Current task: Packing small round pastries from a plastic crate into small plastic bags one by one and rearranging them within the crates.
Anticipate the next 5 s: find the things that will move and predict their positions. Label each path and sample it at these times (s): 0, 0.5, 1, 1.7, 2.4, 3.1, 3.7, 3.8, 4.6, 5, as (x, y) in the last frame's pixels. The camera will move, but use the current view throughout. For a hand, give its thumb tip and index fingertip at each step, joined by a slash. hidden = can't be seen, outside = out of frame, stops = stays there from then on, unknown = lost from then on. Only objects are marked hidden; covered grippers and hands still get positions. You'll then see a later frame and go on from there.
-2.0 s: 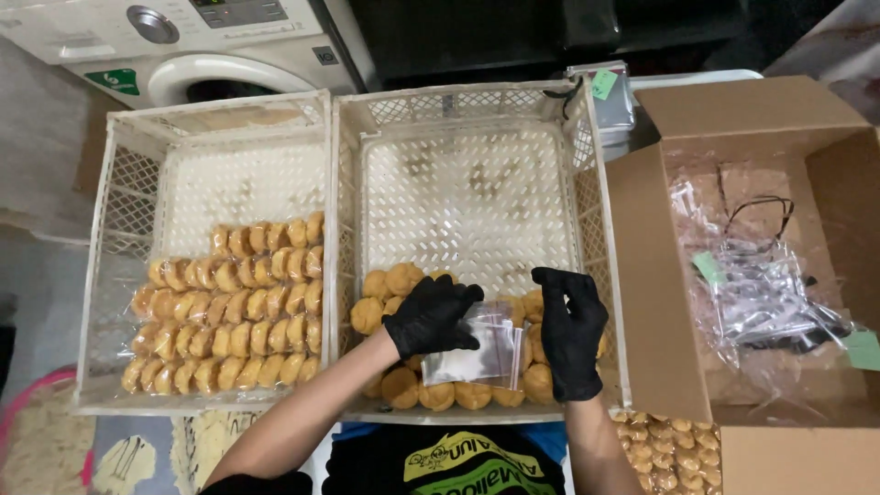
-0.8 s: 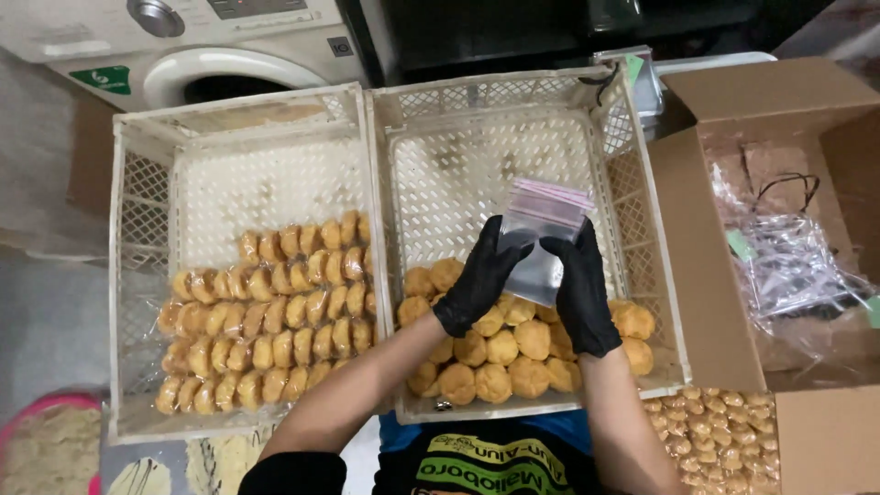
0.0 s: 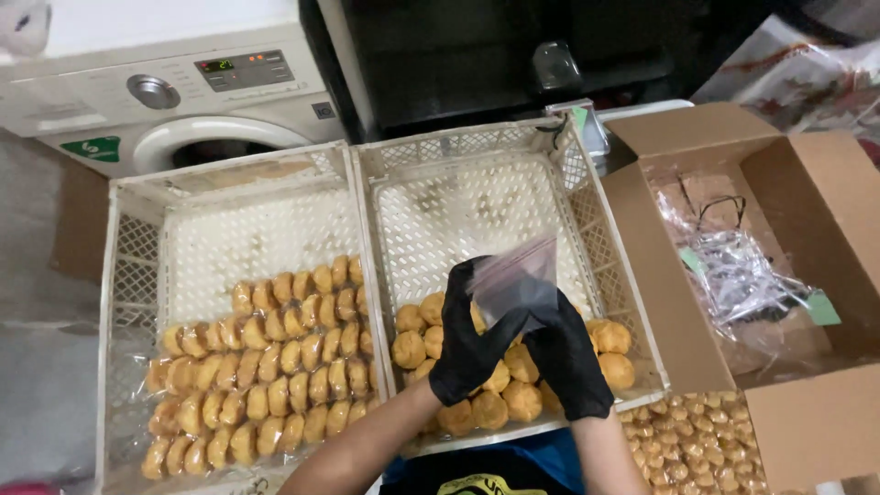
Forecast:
stack of clear plastic bags: (517, 283) (528, 329) (539, 336) (545, 255) (455, 264) stops
round golden pastry: hidden hidden hidden hidden (566, 314) (566, 296) (483, 272) (484, 271) (574, 303) (577, 311)
small clear plastic bag: hidden hidden hidden hidden hidden hidden (456, 224) (456, 213) (545, 291) (555, 310)
left hand: (528, 313)/(482, 256) (568, 377)/(520, 262) (588, 386)/(568, 292) (524, 266)/(518, 243) (445, 246)/(446, 235) (458, 244)/(461, 228) (447, 211)/(454, 204) (446, 199)/(450, 185) (525, 317)/(544, 300) (549, 328)/(557, 311)
right hand: (511, 317)/(530, 280) (558, 311)/(531, 282) (546, 319)/(535, 302) (528, 285)/(541, 265) (562, 288)/(567, 275) (552, 310)/(564, 288) (479, 285)/(475, 263) (480, 285)/(477, 261) (576, 303)/(595, 286) (589, 294)/(591, 294)

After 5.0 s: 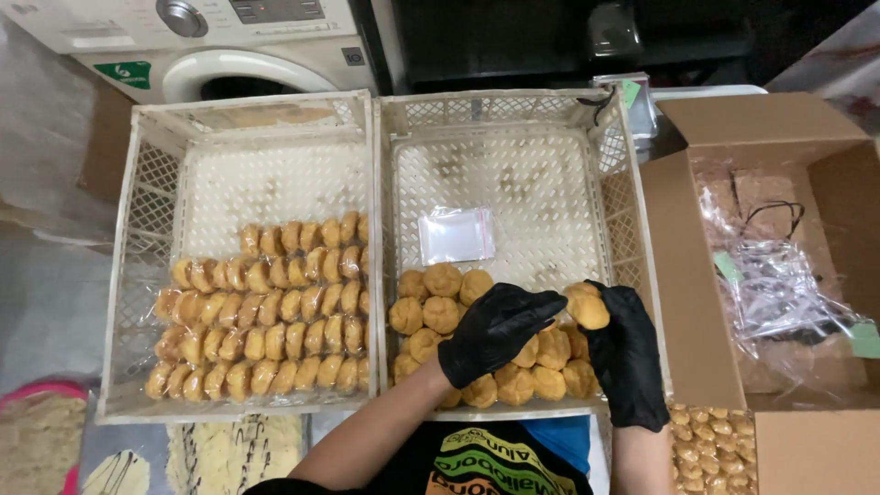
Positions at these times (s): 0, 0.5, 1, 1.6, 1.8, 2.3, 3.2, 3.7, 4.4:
round golden pastry: (587, 305) (567, 300) (605, 341) (587, 353) (571, 347) (551, 359) (541, 318) (546, 327) (626, 217)
small clear plastic bag: (561, 302) (554, 300) (618, 342) (612, 355) (594, 350) (563, 356) (543, 318) (549, 322) (626, 217)
left hand: (552, 320)/(563, 304) (548, 315)/(543, 283) (564, 361)/(580, 325) (572, 367)/(583, 335) (559, 359)/(572, 327) (495, 331)/(508, 313) (529, 295)/(539, 285) (530, 308)/(539, 299) (464, 220)/(449, 196)
right hand: (603, 290)/(605, 290) (570, 324)/(587, 293) (600, 358)/(605, 327) (583, 360)/(571, 360) (574, 354)/(566, 367) (565, 314)/(564, 321) (677, 304)/(647, 294) (558, 313)/(556, 294) (547, 273)/(543, 275)

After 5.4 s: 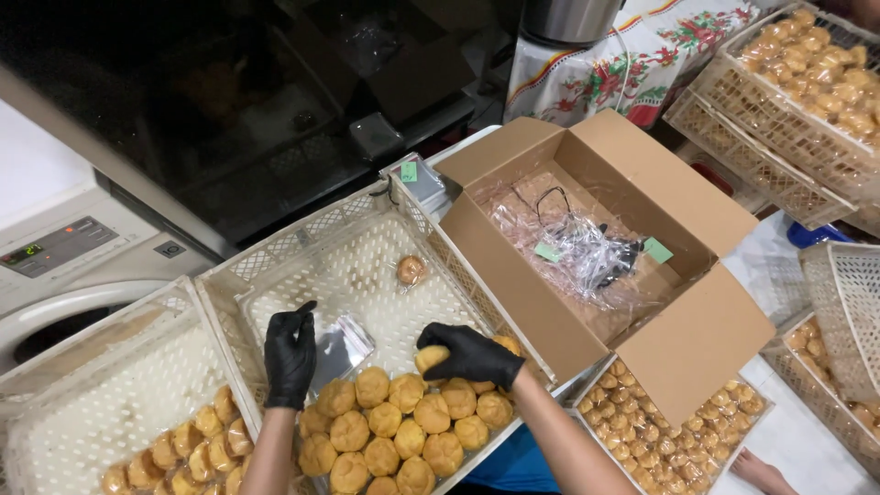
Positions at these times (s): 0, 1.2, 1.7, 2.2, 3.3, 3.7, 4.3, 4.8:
round golden pastry: (433, 360) (425, 400) (436, 373) (427, 380) (418, 403) (420, 420) (439, 426) (440, 406)
small clear plastic bag: hidden (401, 391) (410, 392) (409, 397) (421, 404) (427, 415) (443, 419) (444, 402)
left hand: (308, 316)/(312, 308) (387, 402)/(390, 386) (392, 408)/(374, 420) (387, 394)/(381, 397) (428, 418)/(407, 374) (435, 422)/(413, 383) (422, 403)/(419, 375) (419, 390)/(411, 358)
right hand: (423, 378)/(420, 349) (427, 390)/(418, 370) (435, 362)/(447, 349) (438, 383)/(432, 359) (417, 398)/(404, 381) (436, 411)/(436, 421) (413, 378)/(409, 368) (491, 305)/(486, 295)

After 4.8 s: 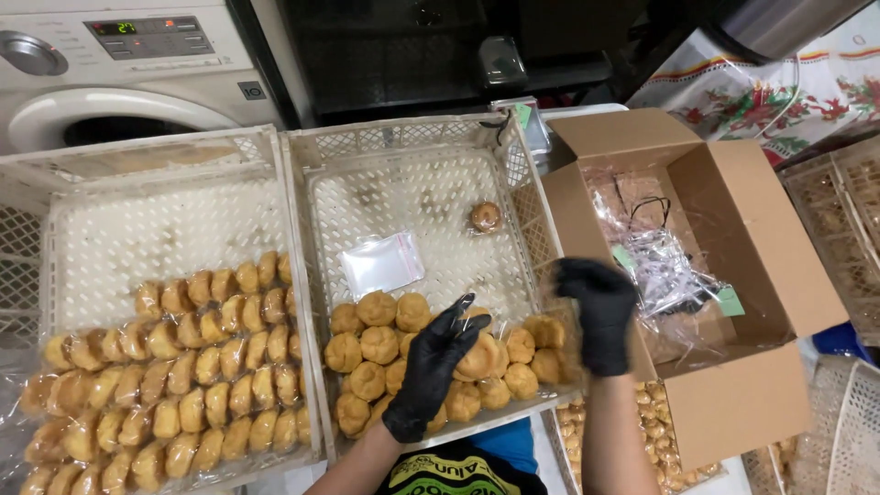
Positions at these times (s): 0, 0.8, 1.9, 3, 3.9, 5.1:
round golden pastry: (478, 355) (466, 341) (480, 351) (461, 191) stops
round golden pastry: hidden hidden hidden (477, 320) (478, 318) (508, 258)
small clear plastic bag: (478, 352) (469, 338) (478, 346) (461, 191) stops
left hand: (474, 334)/(473, 300) (449, 309)/(461, 282) (470, 364)/(458, 311) (370, 239)/(369, 231) (376, 227)/(385, 212) (452, 263)/(454, 245)
right hand: (566, 283)/(566, 271) (559, 318)/(534, 301) (493, 333)/(490, 297) (477, 314)/(475, 302) (473, 328)/(477, 304) (518, 258)/(521, 238)

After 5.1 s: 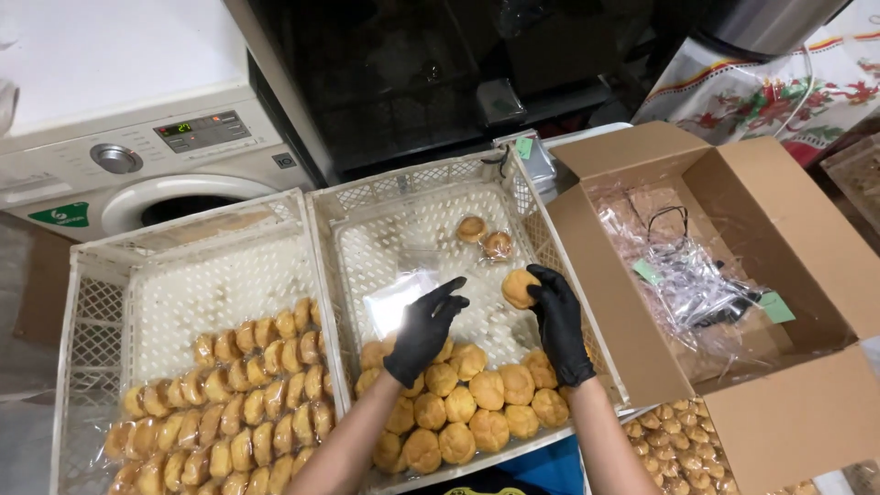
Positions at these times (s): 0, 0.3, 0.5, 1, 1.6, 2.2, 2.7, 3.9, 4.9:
round golden pastry: (520, 287) (504, 300) (497, 302) (493, 292) (481, 308) (473, 312) (468, 330) (474, 337) (460, 318)
small clear plastic bag: (467, 300) (484, 315) (478, 314) (473, 309) (469, 316) (469, 317) (473, 333) (475, 336) (462, 316)
left hand: (464, 298)/(465, 280) (482, 317)/(490, 297) (482, 314)/(484, 295) (479, 315)/(472, 298) (484, 326)/(475, 292) (485, 324)/(476, 289) (493, 341)/(486, 310) (482, 326)/(487, 293) (448, 293)/(459, 272)
right hand: (532, 286)/(534, 266) (507, 290)/(519, 281) (506, 293)/(512, 290) (487, 306)/(502, 281) (481, 320)/(487, 296) (489, 314)/(486, 301) (482, 331)/(477, 320) (553, 264)/(554, 258) (480, 315)/(487, 300)

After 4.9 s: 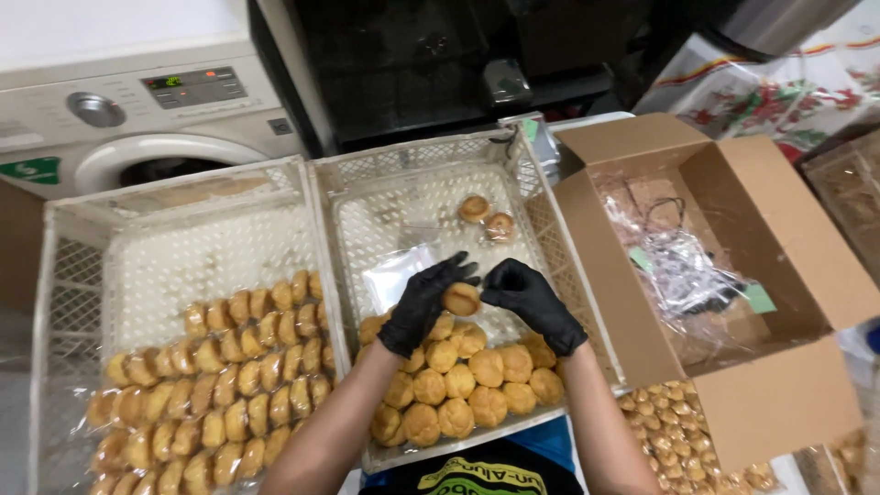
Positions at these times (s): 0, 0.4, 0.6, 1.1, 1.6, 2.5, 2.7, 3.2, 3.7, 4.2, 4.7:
round golden pastry: (462, 298) (466, 298) (471, 298) (475, 284) (472, 212) stops
round golden pastry: hidden hidden hidden hidden (436, 323) (436, 323) (436, 323) (436, 326) (491, 270) (474, 269) (477, 273)
small clear plastic bag: (463, 297) (466, 295) (471, 294) (475, 284) (472, 212) stops
small clear plastic bag: hidden hidden hidden hidden hidden (424, 239) (416, 236) (439, 261) (463, 281) stops
left hand: (452, 273)/(463, 253) (456, 274)/(466, 256) (458, 275)/(468, 259) (454, 276)/(439, 242) (410, 247)/(356, 235) (399, 246)/(388, 234) (396, 247)/(388, 231) (434, 255)/(429, 244) (464, 280)/(464, 268) (469, 288)/(456, 256) (473, 294)/(459, 261)
right hand: (484, 296)/(492, 281) (484, 293)/(491, 273) (488, 286)/(481, 269) (495, 268)/(493, 274) (419, 245)/(445, 249) (449, 241)/(447, 231) (442, 257)/(446, 252) (431, 337)/(440, 309) (500, 264)/(503, 246) (484, 275)/(491, 255) (485, 273)/(493, 255)

